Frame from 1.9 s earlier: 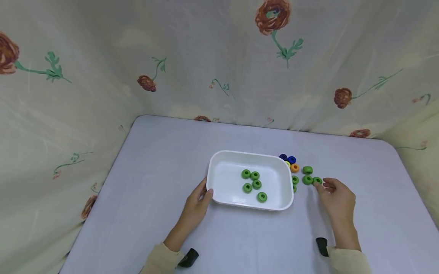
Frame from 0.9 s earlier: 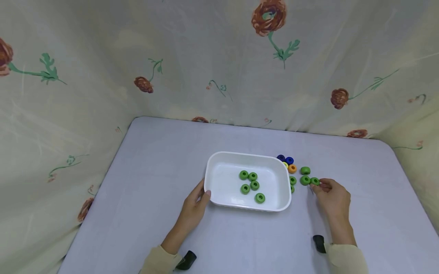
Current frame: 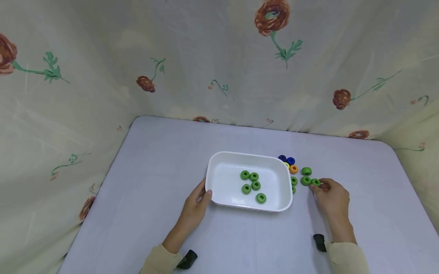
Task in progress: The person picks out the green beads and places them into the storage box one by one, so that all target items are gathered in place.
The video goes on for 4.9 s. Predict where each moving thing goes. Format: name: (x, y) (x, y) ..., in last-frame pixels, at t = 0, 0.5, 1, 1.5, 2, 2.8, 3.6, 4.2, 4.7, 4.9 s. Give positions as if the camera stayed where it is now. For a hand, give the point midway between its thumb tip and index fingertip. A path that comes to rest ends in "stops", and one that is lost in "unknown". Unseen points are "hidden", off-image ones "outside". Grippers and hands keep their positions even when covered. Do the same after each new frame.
green bead: (316, 183) (316, 183) (315, 175) (280, 176) (266, 177) (262, 179) (256, 175) stops
right hand: (315, 181) (317, 182) (313, 173) (282, 174) (268, 175) (265, 177) (258, 173) (257, 173) (262, 168) (274, 165)

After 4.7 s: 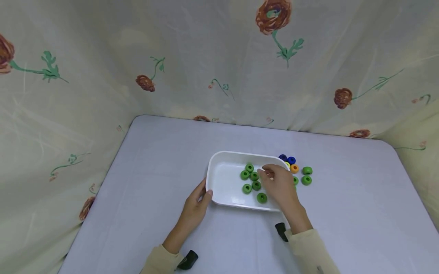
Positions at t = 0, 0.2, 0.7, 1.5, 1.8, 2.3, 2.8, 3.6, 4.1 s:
green bead: (294, 188) (294, 188) (294, 188) (294, 188) (295, 189) (295, 188) (294, 189) (298, 189) (303, 177)
right hand: (263, 167) (274, 165) (302, 173) (295, 185) (294, 186) (295, 186) (294, 186) (298, 187) (304, 175)

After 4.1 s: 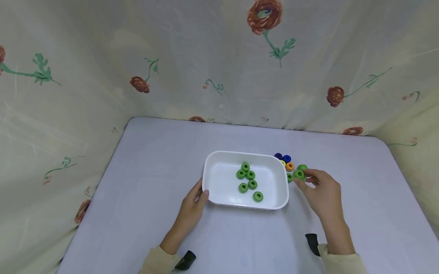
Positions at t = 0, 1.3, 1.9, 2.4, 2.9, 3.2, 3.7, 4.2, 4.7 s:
green bead: (298, 174) (260, 177) (258, 178) stops
right hand: (299, 173) (263, 175) (261, 175) (257, 174) (258, 173) (271, 170) (305, 171) (305, 175) (302, 175)

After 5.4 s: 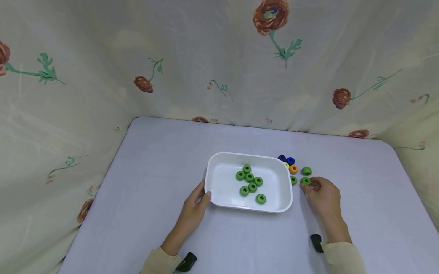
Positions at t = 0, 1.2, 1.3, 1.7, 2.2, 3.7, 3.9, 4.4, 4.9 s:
green bead: (305, 182) (293, 172) (286, 174) (266, 181) (261, 186) (255, 187) stops
green bead: (294, 180) (294, 180) (294, 180) (294, 180) (294, 180) (294, 180) (293, 180) (294, 180) (302, 176)
right hand: (305, 180) (294, 171) (288, 173) (269, 180) (263, 186) (295, 177) (294, 177) (294, 178) (303, 174)

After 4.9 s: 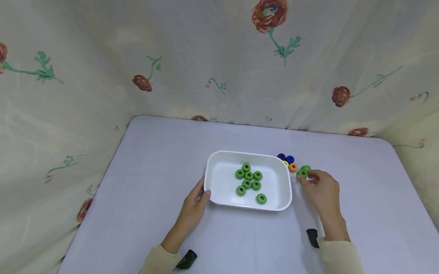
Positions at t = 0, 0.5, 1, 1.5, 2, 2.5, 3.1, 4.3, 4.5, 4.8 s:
green bead: (302, 174) (289, 166) (269, 173) (264, 179) (262, 182) (259, 182) stops
right hand: (302, 172) (290, 166) (272, 172) (267, 178) (264, 181) (261, 181) (269, 172) (305, 168) stops

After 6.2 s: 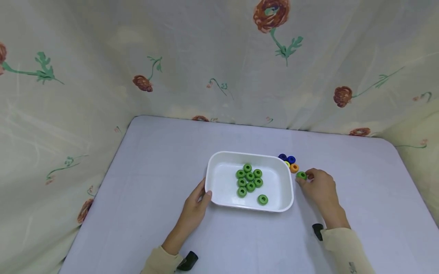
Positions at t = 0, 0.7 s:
green bead: (301, 177) (284, 177)
right hand: (301, 175) (285, 177)

